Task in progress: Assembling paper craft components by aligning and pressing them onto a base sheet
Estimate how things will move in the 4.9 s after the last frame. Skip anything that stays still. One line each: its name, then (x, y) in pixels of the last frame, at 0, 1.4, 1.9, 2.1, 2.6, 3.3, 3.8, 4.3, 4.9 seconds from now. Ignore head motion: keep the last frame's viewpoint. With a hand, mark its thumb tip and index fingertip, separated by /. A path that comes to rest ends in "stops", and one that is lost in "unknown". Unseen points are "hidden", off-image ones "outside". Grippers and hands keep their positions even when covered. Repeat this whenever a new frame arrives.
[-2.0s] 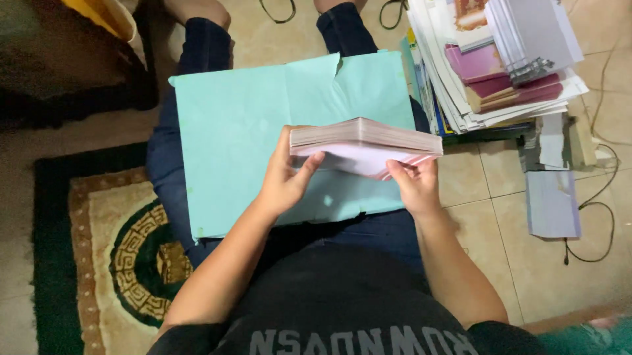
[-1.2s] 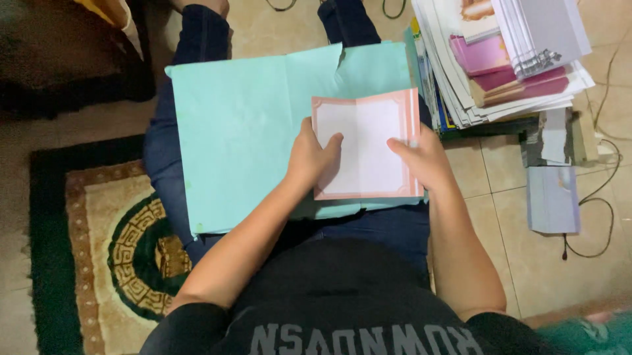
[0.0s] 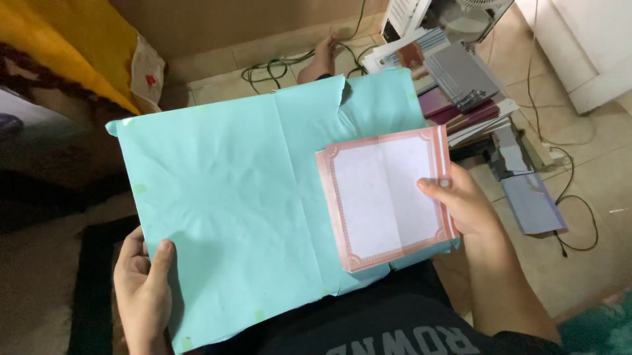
turquoise paper-covered board: (281, 202) (292, 136) (327, 189) (329, 186) (322, 188) (311, 174) (304, 201) (293, 203) (332, 164)
stack of pink-bordered cards: (387, 197) (399, 100) (389, 175) (399, 174) (390, 178) (392, 173) (416, 192) (376, 162) (456, 154)
left hand: (164, 243)/(157, 222) (141, 140)/(140, 136) (213, 225)/(221, 224) (139, 183)/(138, 179) (233, 132)/(223, 96) (222, 221)/(218, 219) (179, 227)/(188, 219) (207, 266)/(208, 268) (239, 192)/(240, 190)
right hand: (419, 182)/(421, 169) (427, 101)/(436, 91) (408, 158)/(410, 152) (418, 159)/(421, 150) (410, 161)/(413, 151) (414, 160)/(418, 149) (451, 181)/(449, 170) (401, 132)/(401, 127) (474, 140)/(471, 133)

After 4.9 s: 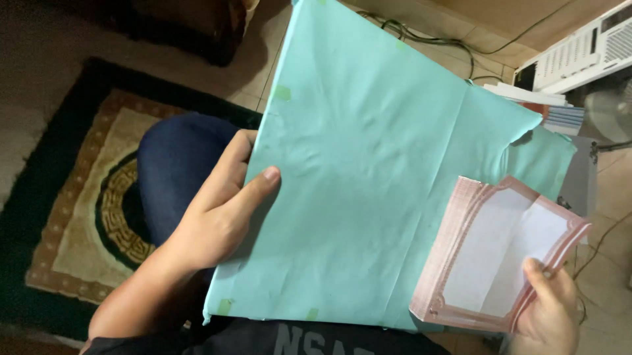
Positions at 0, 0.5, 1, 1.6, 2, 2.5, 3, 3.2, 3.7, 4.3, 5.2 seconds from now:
turquoise paper-covered board: (380, 187) (349, 90) (336, 111) (339, 114) (335, 115) (335, 114) (336, 108) stops
stack of pink-bordered cards: (499, 254) (416, 156) (397, 130) (401, 129) (396, 130) (395, 131) (401, 124) (399, 123) (401, 131) (389, 128) (378, 138)
left hand: (271, 164)/(274, 158) (225, 43)/(234, 39) (252, 70)/(250, 70) (249, 77)/(237, 71) (246, 76)/(236, 70) (248, 76)/(235, 62) (365, 122)/(362, 102) (368, 135)/(362, 106) (366, 152)/(362, 108) (352, 123)/(340, 83) (338, 118)/(335, 94)
right hand: (529, 258)/(532, 247) (450, 166)/(465, 162) (421, 132)/(431, 139) (419, 131)/(430, 141) (416, 133)/(426, 137) (415, 133)/(425, 138) (417, 128)/(432, 135) (416, 129)/(431, 135) (417, 133)/(437, 143) (411, 134)/(433, 129) (398, 168)/(415, 156)

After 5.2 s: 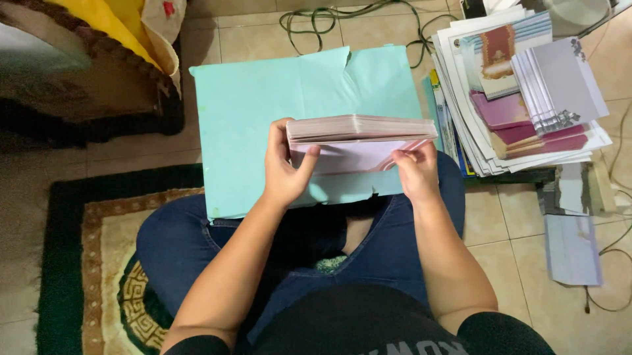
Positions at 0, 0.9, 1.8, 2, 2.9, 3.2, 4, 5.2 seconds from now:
stack of pink-bordered cards: (360, 145) (382, 144) stops
cream card with ornate border: hidden hidden (378, 146) (376, 145) (363, 143) (351, 153) stops
left hand: (314, 146)/(300, 124) (337, 155)/(328, 125) (372, 154)/(364, 120) (372, 153)/(369, 119) (348, 131)/(363, 113) (351, 133)/(345, 102) (361, 140)/(357, 111) (360, 140)/(357, 111)
right hand: (393, 156)/(404, 138) (417, 145)/(420, 131) (415, 147)/(416, 130) (410, 148)/(438, 132) (367, 170)/(373, 138) (376, 163)/(369, 136) (379, 157)/(365, 132) (378, 158)/(370, 130)

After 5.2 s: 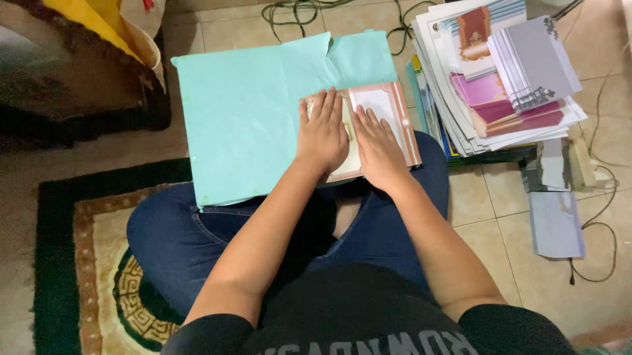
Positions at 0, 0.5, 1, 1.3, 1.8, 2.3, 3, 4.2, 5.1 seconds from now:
cream card with ornate border: (332, 135) (335, 135) (334, 135) (332, 133) (332, 135) (335, 137) (331, 151) (248, 127) (248, 127)
left hand: (342, 125)/(339, 97) (341, 126)/(339, 96) (339, 125)/(338, 96) (341, 125)/(339, 96) (341, 125)/(339, 96) (342, 126)/(339, 96) (356, 199)/(361, 146) (363, 140)/(361, 111) (359, 132)/(354, 109)
right hand: (361, 142)/(352, 115) (357, 123)/(344, 99) (355, 119)/(342, 96) (363, 150)/(353, 124) (356, 120)/(347, 96) (358, 119)/(342, 96) (373, 145)/(363, 122) (378, 147)/(374, 125) (394, 145)/(386, 125)

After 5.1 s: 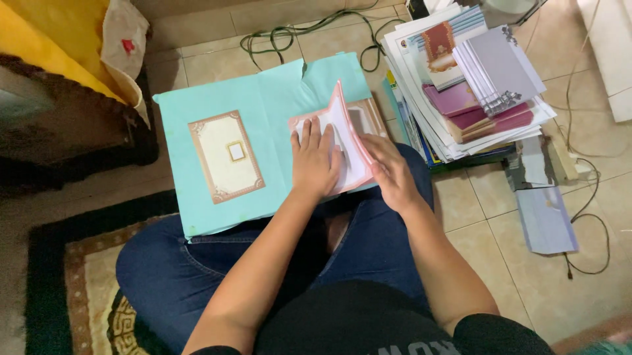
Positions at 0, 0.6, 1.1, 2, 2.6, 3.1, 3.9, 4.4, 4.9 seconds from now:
cream card with ornate border: (342, 143) (332, 147) (346, 144) (340, 141) (336, 146) (329, 148) (322, 150) (316, 154) (314, 156)
left hand: (336, 150)/(330, 129) (331, 124)/(330, 127) (319, 132)/(333, 133) (339, 126)/(334, 134) (340, 128)/(334, 136) (336, 128)/(337, 134) (322, 138)/(320, 116) (334, 137)/(331, 115) (329, 140)/(323, 114)
right hand: (368, 161)/(359, 142) (331, 191)/(343, 151) (387, 163)/(416, 133) (343, 190)/(338, 165) (366, 163)/(353, 140) (367, 160)/(354, 154) (338, 174)/(338, 151) (338, 200)/(338, 153) (346, 169)/(331, 147)

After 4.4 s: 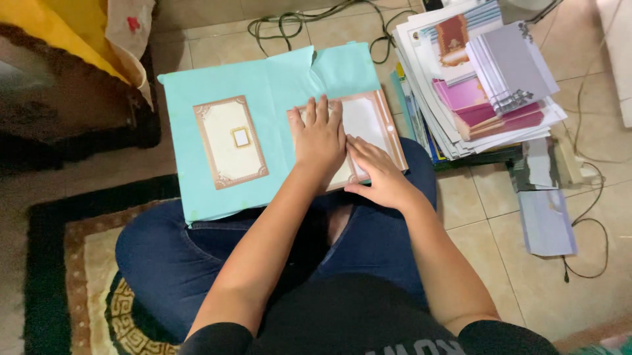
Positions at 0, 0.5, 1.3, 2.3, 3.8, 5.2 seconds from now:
left hand: (341, 128)/(339, 104) (336, 130)/(331, 103) (328, 130)/(319, 104) (327, 128)/(317, 101) (324, 127)/(317, 103) (321, 125)/(313, 103)
right hand: (342, 191)/(345, 143) (352, 160)/(337, 137) (339, 127)/(328, 101) (352, 155)/(333, 133) (345, 136)/(333, 110) (343, 129)/(326, 104)

